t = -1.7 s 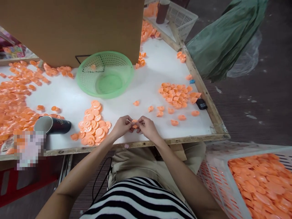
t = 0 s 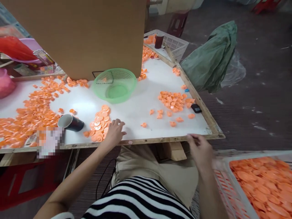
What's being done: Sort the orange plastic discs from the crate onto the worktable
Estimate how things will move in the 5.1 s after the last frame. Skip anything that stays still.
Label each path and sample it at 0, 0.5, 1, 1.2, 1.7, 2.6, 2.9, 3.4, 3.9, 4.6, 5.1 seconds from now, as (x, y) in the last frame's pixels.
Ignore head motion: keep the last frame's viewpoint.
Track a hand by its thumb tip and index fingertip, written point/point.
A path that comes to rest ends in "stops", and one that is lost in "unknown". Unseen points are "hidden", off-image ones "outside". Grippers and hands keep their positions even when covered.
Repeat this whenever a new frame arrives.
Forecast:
orange plastic disc: (126, 132) (140, 126) (145, 123) (145, 123) (144, 123) hidden hidden hidden hidden hidden hidden
orange plastic disc: hidden hidden hidden hidden hidden hidden (111, 130) (120, 127) (136, 123) stops
small orange plastic piece: (160, 116) (160, 116) (160, 116) (160, 116) (160, 116) (156, 117) (137, 125) (135, 126) (137, 127) stops
left hand: (126, 133)/(127, 126) (140, 125)/(136, 125) (146, 122)/(143, 123) (148, 122)/(143, 123) (146, 122)/(144, 123) (111, 133)/(110, 129) (111, 132)/(111, 129) (119, 124)/(118, 125) (135, 124)/(135, 125) (139, 125)/(135, 123) (140, 122)/(136, 123)
right hand: (189, 137)/(189, 137) (147, 123)/(147, 123) (144, 123)/(146, 124) (143, 123)/(146, 123) (145, 124)/(146, 123) (158, 120)/(156, 116) (141, 125)/(137, 124) (137, 126)/(135, 126) (135, 123)/(137, 125) (135, 123)/(138, 123) (137, 121)/(139, 124)

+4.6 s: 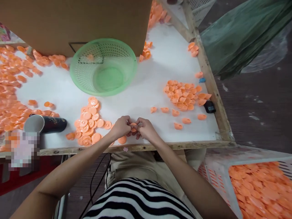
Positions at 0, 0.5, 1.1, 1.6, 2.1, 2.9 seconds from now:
orange plastic disc: (133, 126) (134, 125) (135, 126) (173, 135) hidden hidden
orange plastic disc: hidden hidden hidden hidden (116, 131) (143, 133)
left hand: (136, 128)/(131, 126) (137, 126)/(132, 127) (136, 128)/(133, 126) (137, 130)/(135, 128) (115, 133)/(117, 128) (140, 133)/(145, 133)
right hand: (132, 126)/(136, 126) (134, 125)/(136, 127) (135, 127)/(136, 126) (178, 137)/(176, 135) (200, 146)/(196, 138) (147, 131)/(146, 130)

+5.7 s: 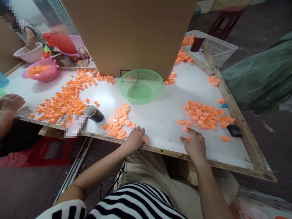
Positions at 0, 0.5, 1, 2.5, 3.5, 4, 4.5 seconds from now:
orange plastic disc: (145, 140) (157, 140) (165, 141) (159, 140) hidden hidden (161, 138)
small orange plastic piece: (188, 139) (167, 131) stops
left hand: (143, 141)/(144, 136) (158, 140)/(157, 137) (165, 144)/(165, 139) (128, 122)/(122, 113) unknown
right hand: (182, 136)/(187, 128) (166, 138)/(166, 135) (166, 142)/(166, 142) (160, 139)/(161, 141) unknown

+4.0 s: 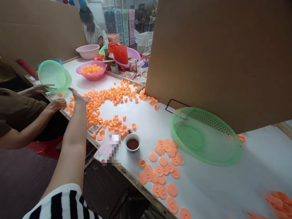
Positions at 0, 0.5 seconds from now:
left hand: (80, 82)/(90, 86) (176, 121)/(171, 116)

